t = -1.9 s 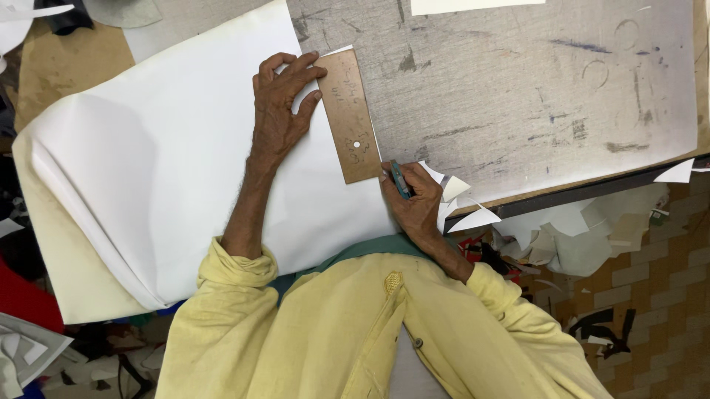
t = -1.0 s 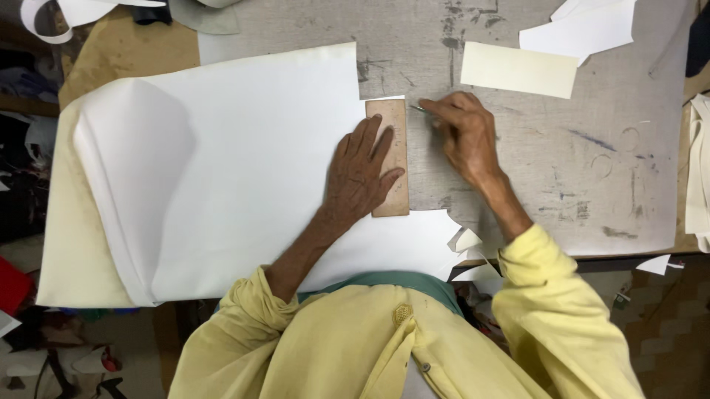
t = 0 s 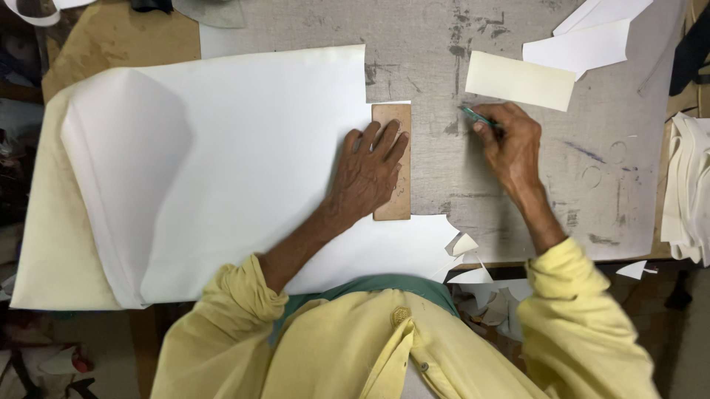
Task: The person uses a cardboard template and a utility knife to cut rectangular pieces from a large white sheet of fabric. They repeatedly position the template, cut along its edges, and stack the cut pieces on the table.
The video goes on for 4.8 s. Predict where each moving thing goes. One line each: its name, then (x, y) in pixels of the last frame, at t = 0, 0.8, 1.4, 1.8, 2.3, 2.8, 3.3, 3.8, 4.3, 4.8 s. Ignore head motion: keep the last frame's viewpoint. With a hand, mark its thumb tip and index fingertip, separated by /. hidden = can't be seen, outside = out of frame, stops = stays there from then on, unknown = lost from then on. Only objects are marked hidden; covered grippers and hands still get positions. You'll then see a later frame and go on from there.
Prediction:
brown cardboard template: (395, 163) (395, 187) (399, 166) (395, 155) (389, 152) (382, 151) (388, 154) (299, 119) (224, 80) (224, 80)
teal utility knife: (479, 119) (390, 184) (402, 197) (410, 205) (419, 214) (426, 234) (448, 205) (470, 176) (440, 186) (572, 177)
white rectangular fabric piece: hidden hidden hidden hidden hidden hidden hidden (384, 156) (415, 163) (585, 172)
cream-backed rectangular fabric piece: (519, 81) (519, 81) (519, 81) (519, 81) (519, 81) (519, 81) (519, 81) (519, 81) (519, 81) (538, 81)
left hand: (388, 163)/(400, 135) (401, 123)/(416, 125) (417, 126)/(405, 136) (407, 186)/(406, 140) (408, 192)/(403, 137) (393, 186)/(397, 135) (395, 189)/(396, 113) (274, 118)/(252, 94) (389, 174)/(384, 154) (503, 68)/(511, 45)
right hand: (474, 121)/(470, 112) (379, 134)/(380, 115) (382, 255)/(384, 217) (394, 250)/(380, 218) (430, 227)/(399, 213) (421, 223)/(418, 198) (405, 234)/(413, 206) (466, 188)/(467, 165) (439, 187)/(418, 173) (569, 184)/(593, 146)

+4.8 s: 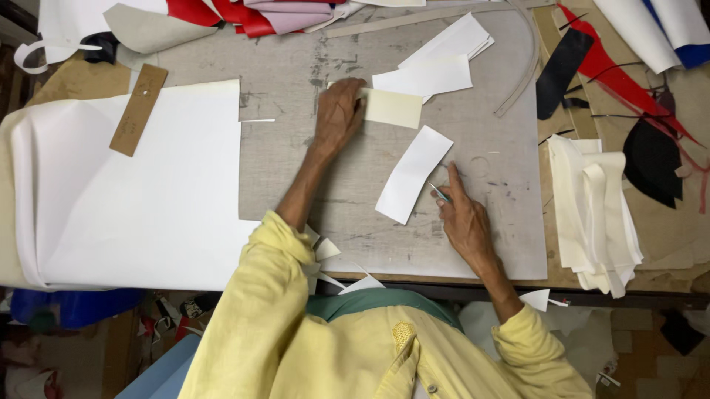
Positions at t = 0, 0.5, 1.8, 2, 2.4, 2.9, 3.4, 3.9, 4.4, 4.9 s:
teal utility knife: (440, 194) (454, 211) (494, 115) (493, 116) (504, 97) (499, 97) (497, 99) (495, 100) (497, 99) (498, 94)
cream-backed rectangular fabric piece: (386, 107) (402, 125) (435, 137) stops
white rectangular fabric piece: (422, 79) (422, 79) (425, 79) (429, 76) (407, 72) (399, 187) (399, 187) (399, 187) (399, 187) (446, 163)
white fabric strips: (449, 42) (449, 42) (449, 42) (449, 42) (449, 42) (449, 42) (446, 65) (445, 64) (427, 92) (422, 165)
left hand: (365, 101)/(364, 82) (378, 147)/(382, 143) (413, 77)/(413, 65) (418, 64)/(419, 58) (396, 53)/(403, 42) (388, 147)/(381, 136) (430, 76)/(421, 51) (417, 60)/(424, 36) (407, 89)/(404, 88) (424, 206)/(386, 169)
right hand: (441, 201)/(452, 163) (441, 197)/(443, 183) (491, 107)/(490, 100) (489, 107)/(488, 101) (493, 103)/(507, 93) (487, 104)/(501, 98) stops

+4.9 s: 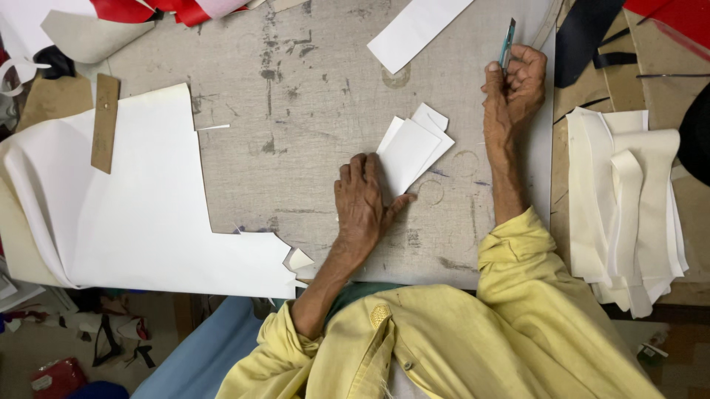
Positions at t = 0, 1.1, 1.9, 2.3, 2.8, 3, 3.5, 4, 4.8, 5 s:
brown cardboard template: (104, 123) (104, 123) (104, 123) (104, 123) (97, 111) (101, 107) (328, 226) (255, 130) (454, 245) (464, 233)
teal utility knife: (506, 48) (504, 47) (505, 56) (495, 70) (499, 209) (512, 249) (446, 288) (494, 329) (604, 243) (588, 255)
white fabric strips: (404, 155) outside hidden hidden hidden hidden hidden hidden hidden hidden
left hand: (412, 200)/(368, 158) outside (248, 177)/(194, 146) (129, 188)/(90, 177) (105, 136)/(78, 129) (111, 131)/(69, 122) (284, 238)/(291, 231) (250, 168)/(251, 159) (405, 212)/(419, 224) (396, 221)/(423, 215)
right hand: (490, 62)/(510, 51) (489, 63)/(511, 50) (498, 50)/(520, 37) (497, 44)/(510, 32) (500, 191)/(515, 180) (516, 229)/(528, 225) (456, 275)/(468, 272) (503, 315)/(518, 314) (599, 248)/(606, 242) (586, 261)/(598, 253)

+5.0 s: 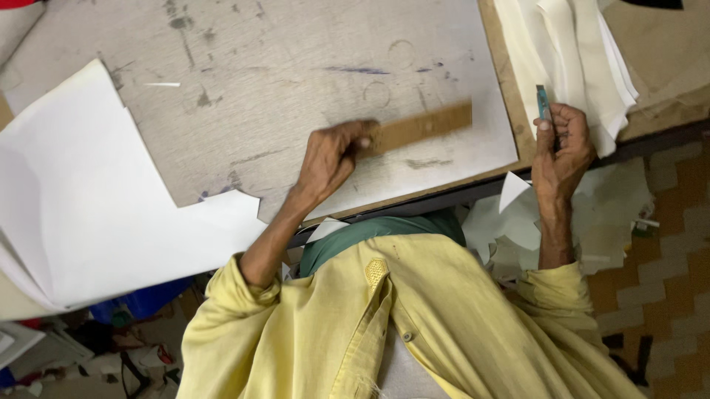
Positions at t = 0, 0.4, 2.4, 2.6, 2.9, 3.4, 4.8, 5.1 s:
brown cardboard template: (419, 126) (370, 57) stops
teal utility knife: (544, 111) (499, 80) (519, 93) stops
large white fabric sheet: (83, 199) (83, 199) (131, 141) (136, 149) (134, 157) (156, 162) (169, 103) (166, 124)
left hand: (351, 137)/(375, 122) (315, 136)/(296, 95) outside unknown
right hand: (545, 121)/(554, 109) (515, 102)/(514, 77) (220, 59)/(227, 64) (279, 68)/(283, 43) (326, 207)/(328, 191) (347, 247)/(372, 228) (424, 230)/(412, 245) (425, 209)/(434, 217)

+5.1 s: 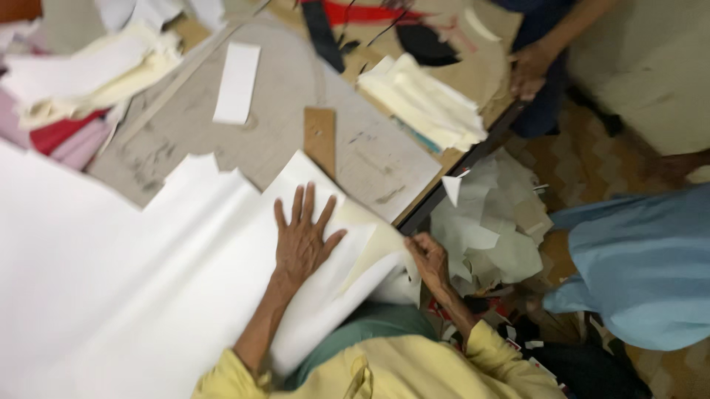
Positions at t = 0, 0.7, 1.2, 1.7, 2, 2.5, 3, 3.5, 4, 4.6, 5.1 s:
brown cardboard template: (319, 142) (319, 142) (319, 142) (319, 142) (319, 142) (319, 142) (324, 122) (296, 178) (326, 199) (327, 203) (327, 205)
teal utility knife: (416, 135) (416, 135) (416, 135) (416, 135) (416, 135) (416, 135) (396, 132) (395, 129) (433, 142) (386, 232) (381, 241)
large white fabric sheet: (155, 283) (161, 325) (159, 324) (146, 338) (142, 337) (165, 307) (150, 298) stops
left hand: (345, 234)/(333, 200) (329, 225)/(313, 206) (327, 224)/(313, 206) (330, 221)/(316, 202) (338, 225)/(319, 193) (327, 175)/(303, 151) (324, 116)/(309, 116) (276, 179)/(217, 161) (291, 208)/(283, 192) (294, 208)/(290, 188) (297, 212)/(290, 192)
right hand: (403, 243)/(412, 249) (399, 260)/(407, 245) (372, 271)/(360, 252) (407, 220)/(418, 222) (407, 212)/(411, 207) (430, 166)/(427, 155) (403, 140)/(410, 135) (404, 140)/(410, 138) (433, 140)/(427, 131) (380, 238)/(365, 219) (374, 248)/(362, 229)

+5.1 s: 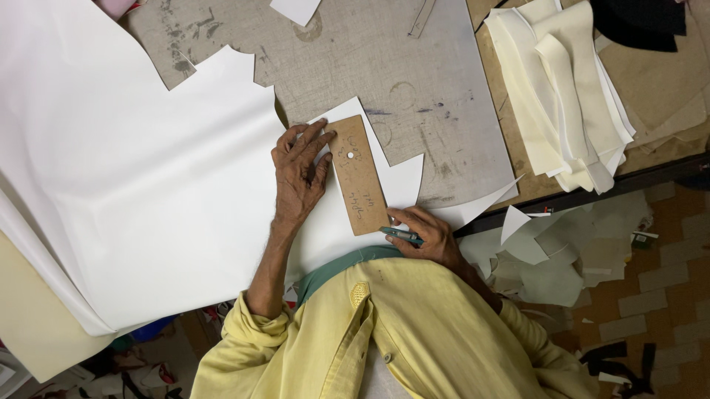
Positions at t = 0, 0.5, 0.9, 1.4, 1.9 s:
brown cardboard template: (358, 175) (365, 158) stops
teal utility knife: (402, 235) (422, 209) (421, 214) (422, 209) (415, 179)
left hand: (331, 159)/(332, 134) (337, 150)/(332, 126) (337, 150)/(334, 127) (337, 153)/(345, 132) (395, 187)/(359, 130)
right hand: (393, 235)/(392, 209) (405, 208)/(410, 193) (407, 209)/(407, 195) (413, 209)/(414, 193) (415, 183)/(418, 165)

